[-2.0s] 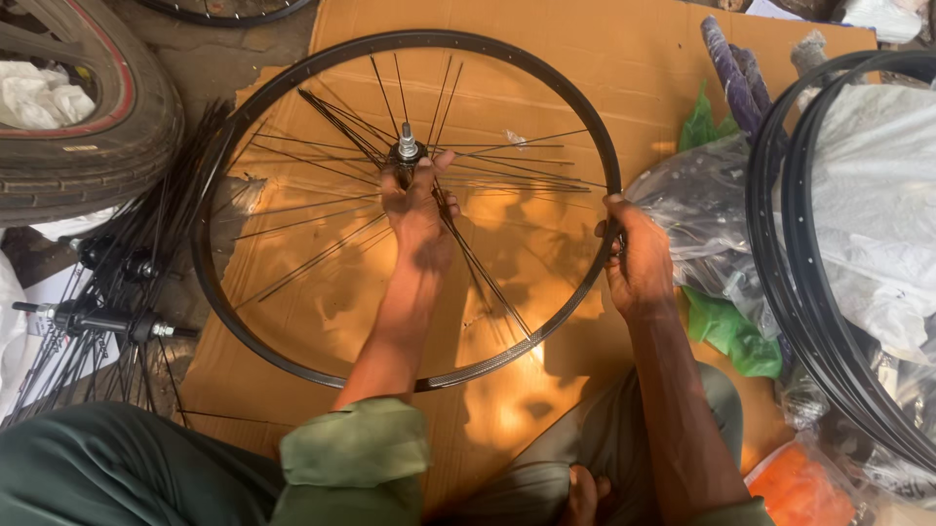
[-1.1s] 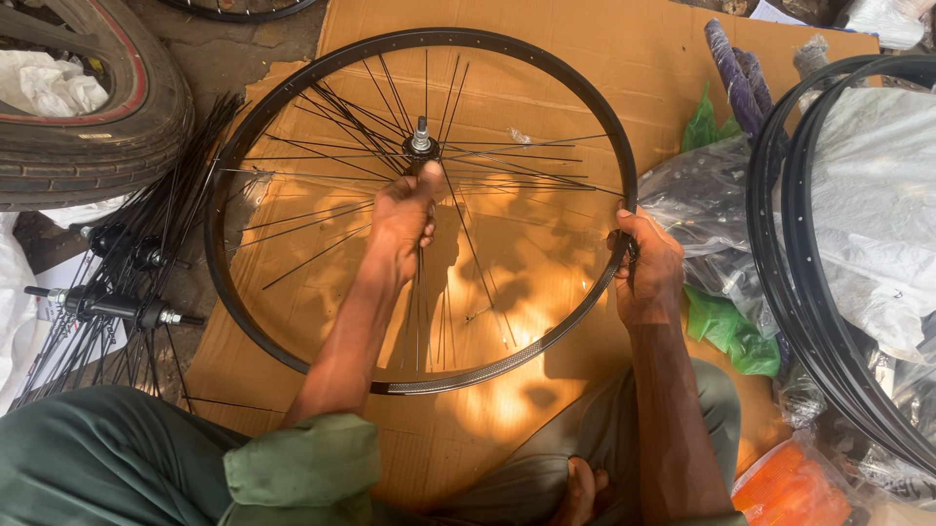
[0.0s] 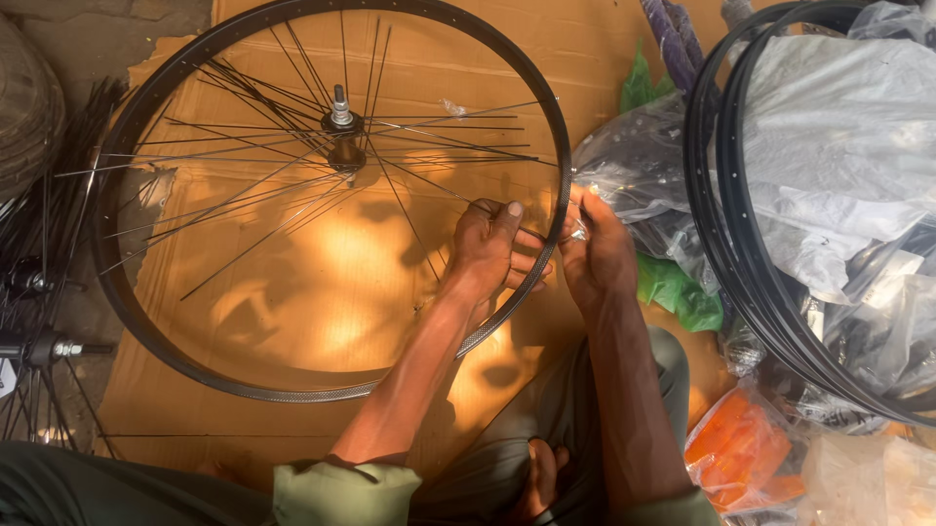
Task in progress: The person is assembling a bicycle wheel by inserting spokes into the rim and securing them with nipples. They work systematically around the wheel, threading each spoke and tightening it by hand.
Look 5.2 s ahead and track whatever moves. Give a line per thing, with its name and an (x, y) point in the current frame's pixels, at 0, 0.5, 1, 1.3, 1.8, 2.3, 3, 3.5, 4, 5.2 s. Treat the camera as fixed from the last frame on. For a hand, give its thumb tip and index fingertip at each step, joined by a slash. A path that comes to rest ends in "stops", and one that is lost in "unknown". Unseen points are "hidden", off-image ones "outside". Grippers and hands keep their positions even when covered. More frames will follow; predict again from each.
left hand: (516, 202)/(517, 216) (509, 207)/(497, 214) (516, 201)/(510, 209) (523, 208)/(518, 216) (523, 211)/(517, 218) (493, 183)/(502, 219) (500, 188)/(511, 224) (462, 264)/(446, 236) (494, 245)/(492, 251) (503, 207)/(496, 216)
right hand: (590, 190)/(559, 185) (579, 222)/(581, 216) (558, 231)/(557, 227) (558, 232)/(557, 228) (552, 221)/(551, 221) (562, 214)/(548, 217) (572, 203)/(530, 224) (549, 208)/(528, 213) (574, 201)/(550, 200) (568, 243)/(557, 249)

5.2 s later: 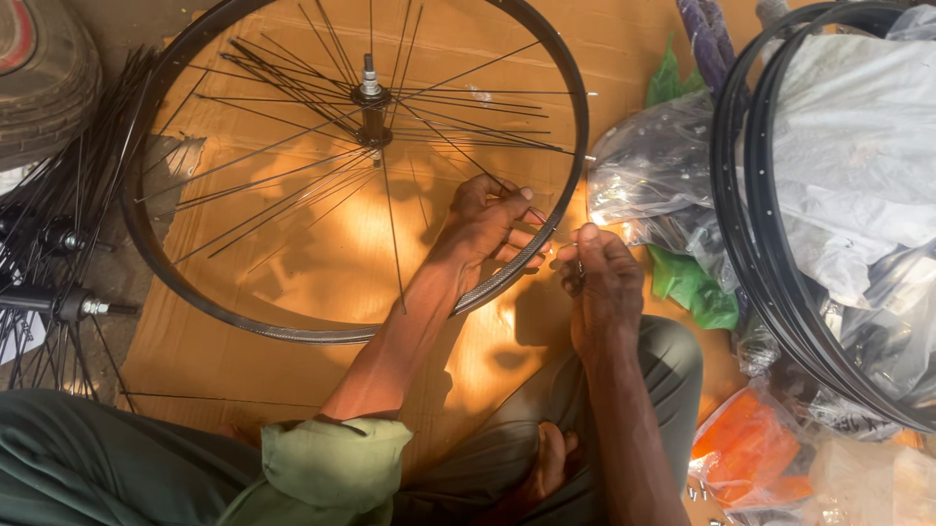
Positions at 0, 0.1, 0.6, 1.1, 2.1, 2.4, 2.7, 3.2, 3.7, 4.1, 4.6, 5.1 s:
black bicycle rim: (354, 158) (357, 156) (364, 167) (364, 168) (364, 151) (374, 155) (375, 149) (378, 145) (381, 152) (383, 149) (384, 148) (391, 137)
left hand: (526, 188)/(517, 198) (530, 189)/(521, 197) (529, 195)/(521, 206) (528, 195)/(520, 209) (512, 191)/(510, 205) (400, 144)/(406, 146) (364, 194)/(348, 160) (389, 195)/(378, 166) (371, 204)/(355, 169) (335, 170)/(323, 152) (429, 188)/(422, 213) (496, 128)/(499, 137)
right hand: (589, 232)/(577, 237) (579, 229)/(568, 234) (566, 242)/(569, 236) (576, 229)/(567, 224) (538, 225)/(539, 232) (543, 233)/(552, 233) (542, 229)/(549, 223) (543, 223)/(552, 208) (546, 225)/(559, 209) (549, 225)/(558, 212) (545, 220)/(558, 202) (555, 218)/(566, 204)

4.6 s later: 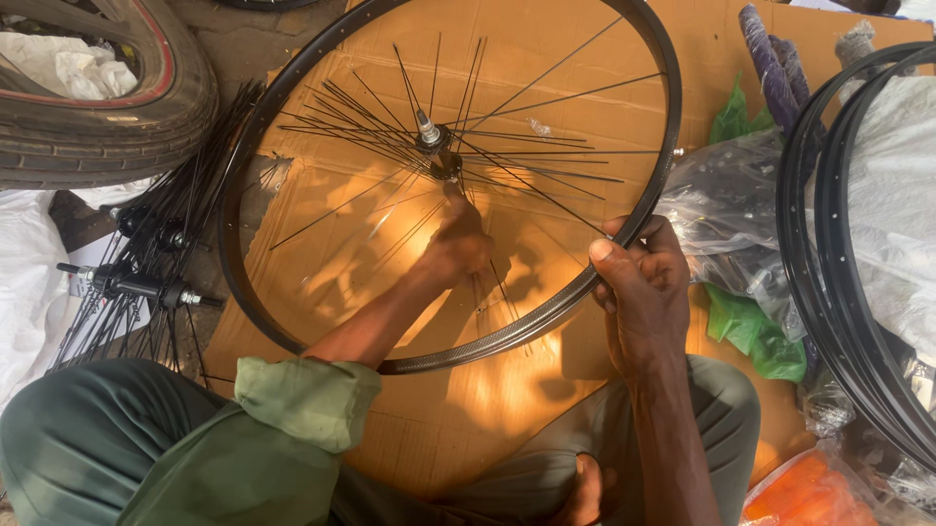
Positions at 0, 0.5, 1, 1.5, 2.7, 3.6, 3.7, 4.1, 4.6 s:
black bicycle rim: (449, 172) (455, 163) (452, 176) (454, 178) (438, 222) (421, 200) (419, 203) stops
wheel hub with spokes: (437, 150) (444, 140) (461, 127) (478, 115) (435, 163) (421, 143) (419, 150) (422, 160) (425, 157)
left hand: (487, 211)/(479, 234) (556, 157)/(559, 164) (570, 220)/(575, 197) (463, 111)/(454, 103) (416, 137)/(435, 149) (418, 191)/(431, 153) (465, 211)/(475, 170) (567, 233)/(571, 244) (567, 233)/(572, 252)
right hand: (598, 247)/(613, 231) (609, 246)/(621, 233) (621, 249)/(624, 232) (625, 252)/(621, 229) (661, 198)/(638, 191) (650, 209)/(631, 209) (653, 206)/(632, 205) (660, 210)/(641, 211) (666, 283)/(664, 283)

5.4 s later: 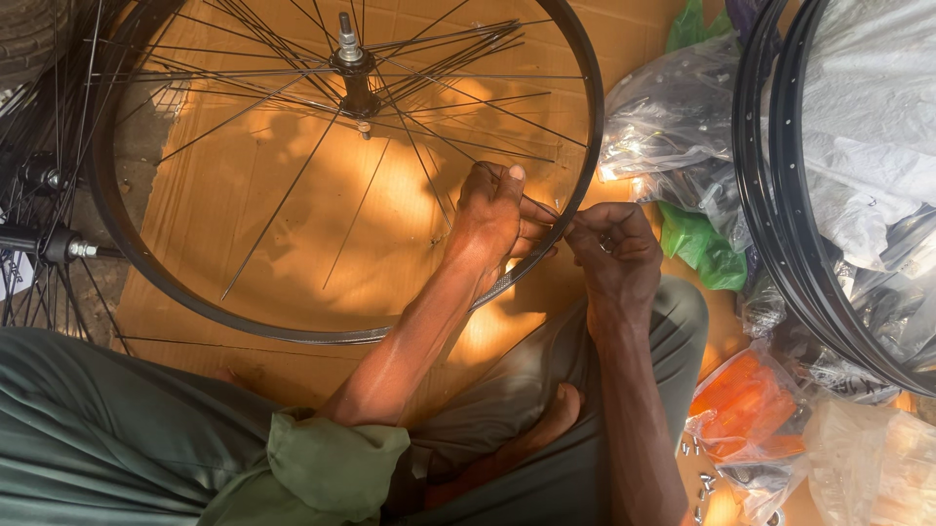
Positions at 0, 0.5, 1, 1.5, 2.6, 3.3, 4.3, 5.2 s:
black bicycle rim: (348, 148) (343, 149) (346, 145) (349, 142) (348, 144) (355, 135) (358, 124) (359, 131)
left hand: (513, 163)/(516, 182) (514, 162)/(515, 179) (523, 172)/(491, 176) (555, 217)/(566, 180) (556, 211)/(561, 173) (506, 199)/(504, 145) (529, 186)/(527, 183) (526, 191)/(516, 185)
right hand: (571, 224)/(585, 220) (564, 226)/(580, 211) (570, 226)/(575, 219) (563, 235)/(563, 222) (563, 229)/(564, 226) (582, 227)/(577, 214) (627, 204)/(609, 203) (581, 230)/(585, 220)

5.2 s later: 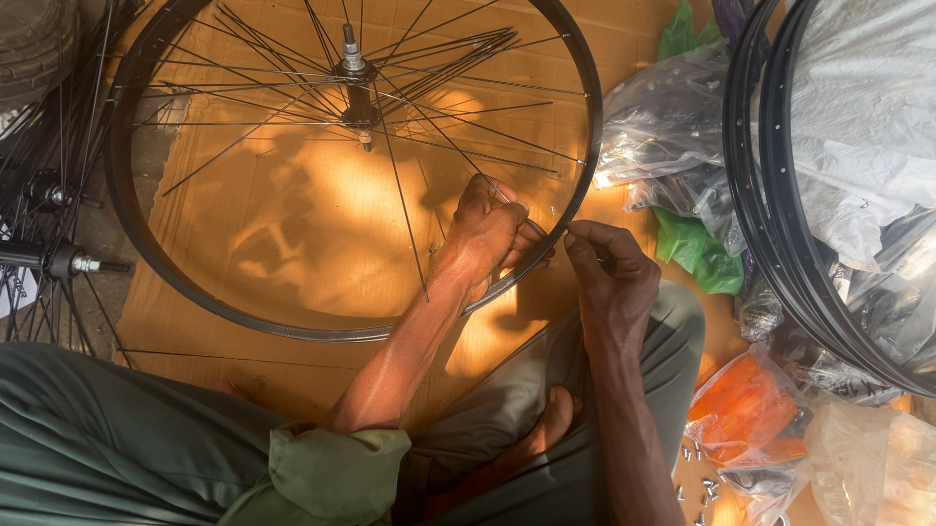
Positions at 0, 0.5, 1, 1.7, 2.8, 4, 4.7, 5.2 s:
left hand: (519, 204)/(509, 198) (514, 208)/(509, 197) (511, 206)/(509, 199) (516, 204)/(508, 203) (519, 196)/(483, 174) (540, 230)/(560, 192) (533, 232)/(554, 186) (537, 208)/(544, 183)
right hand: (574, 241)/(577, 231) (542, 256)/(554, 252) (542, 264)/(549, 266) (550, 247)/(564, 250) (548, 247)/(552, 239) (552, 247)/(550, 247) (544, 252)/(547, 248) (556, 250)/(557, 236)

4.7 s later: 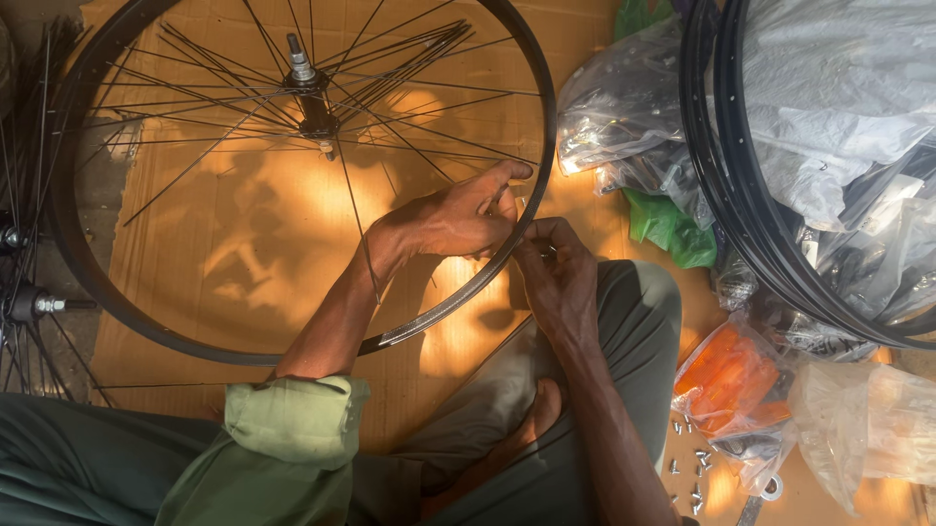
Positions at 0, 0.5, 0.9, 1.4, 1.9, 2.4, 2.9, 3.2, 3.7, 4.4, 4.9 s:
black bicycle rim: (301, 159) (303, 157) (317, 151) (314, 150) (338, 151) (314, 155) (313, 153) (305, 172) (304, 179) (300, 181) (291, 180)
wheel hub with spokes: (312, 101) (308, 98) (312, 94) (320, 98) (324, 99) (309, 94) (298, 104) (301, 109) (296, 116) stops
left hand: (506, 225)/(525, 177) (506, 201)/(514, 175) (279, 79)/(260, 49) (289, 95)/(286, 87) (276, 116)/(274, 113) (313, 98)/(333, 113) (258, 79)/(296, 84) (278, 96)/(301, 104) (336, 140)/(332, 155) (272, 157)/(302, 135) (404, 178)/(379, 135)
right hand: (519, 244)/(523, 240) (530, 242)/(530, 227) (532, 225)/(535, 214) (514, 229)/(540, 198) (555, 206)/(577, 178) (531, 212)/(547, 178) (559, 127)/(548, 108) (558, 127)/(536, 122) (560, 140)/(543, 125) (573, 148)/(550, 128) (566, 151)/(545, 133)

